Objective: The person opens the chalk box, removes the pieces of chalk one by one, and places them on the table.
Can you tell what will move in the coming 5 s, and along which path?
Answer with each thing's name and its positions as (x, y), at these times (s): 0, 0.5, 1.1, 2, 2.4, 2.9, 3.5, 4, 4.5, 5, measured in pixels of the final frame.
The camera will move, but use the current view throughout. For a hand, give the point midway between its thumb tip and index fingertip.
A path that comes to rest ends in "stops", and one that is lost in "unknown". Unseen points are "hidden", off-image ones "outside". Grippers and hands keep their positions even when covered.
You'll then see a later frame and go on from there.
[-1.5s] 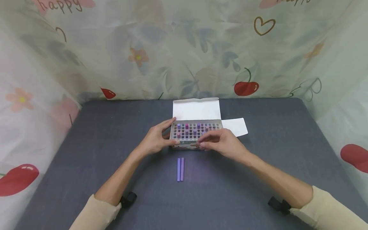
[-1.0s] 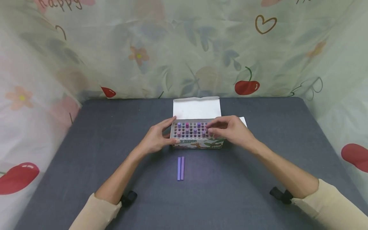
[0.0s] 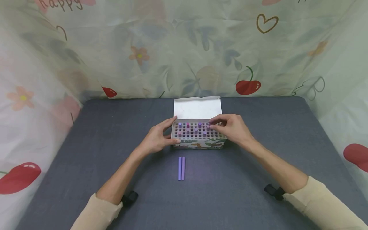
pink chalk stick: (208, 127) (208, 127) (208, 126) (210, 123) (211, 120) (209, 125) (203, 141) (197, 152) (193, 159) (189, 164)
right hand: (209, 126) (206, 128) (207, 127) (208, 122) (210, 117) (209, 118) (203, 132) (197, 141) (193, 147) (190, 152)

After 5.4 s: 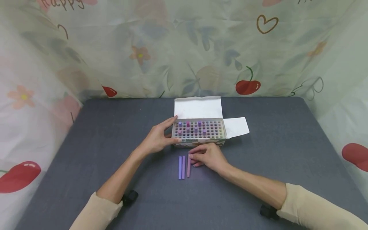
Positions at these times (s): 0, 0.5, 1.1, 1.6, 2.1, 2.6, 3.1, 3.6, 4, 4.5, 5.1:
right hand: (189, 153) (189, 155) (191, 154) (195, 147) (203, 135) (206, 129) (206, 131) (204, 133) (204, 134) (204, 131) (204, 127)

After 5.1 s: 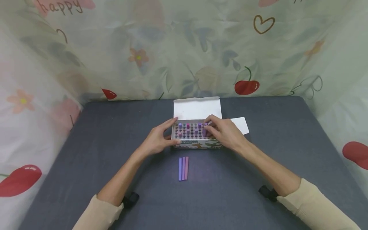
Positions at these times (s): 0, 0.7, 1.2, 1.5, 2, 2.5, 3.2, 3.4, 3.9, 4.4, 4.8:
light purple chalk stick: (205, 129) (207, 127) (205, 132) (202, 141) (198, 152) (195, 162) (192, 168) stops
right hand: (203, 127) (205, 122) (203, 126) (201, 132) (196, 141) (193, 150) (191, 156) stops

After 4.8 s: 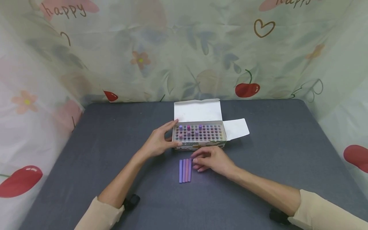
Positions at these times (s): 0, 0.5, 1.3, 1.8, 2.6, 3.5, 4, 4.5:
right hand: (193, 157) (194, 153) (201, 136) (202, 128) (200, 125) stops

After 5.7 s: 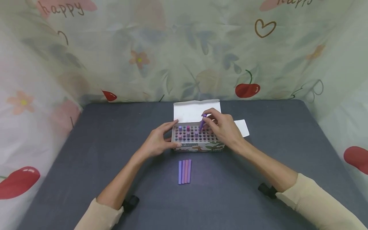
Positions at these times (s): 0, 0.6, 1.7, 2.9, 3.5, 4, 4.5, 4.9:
dark purple chalk stick: (203, 122) (205, 129) (198, 157) (195, 170) stops
right hand: (202, 119) (204, 124) (197, 145) (195, 159) (195, 160) (195, 160) (195, 157) (197, 150)

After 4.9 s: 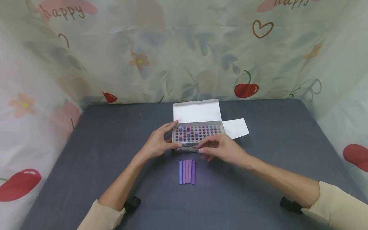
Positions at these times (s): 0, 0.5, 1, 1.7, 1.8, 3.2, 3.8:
right hand: (198, 149) (200, 137) (200, 131) (196, 133) (196, 133) (196, 130) (198, 125)

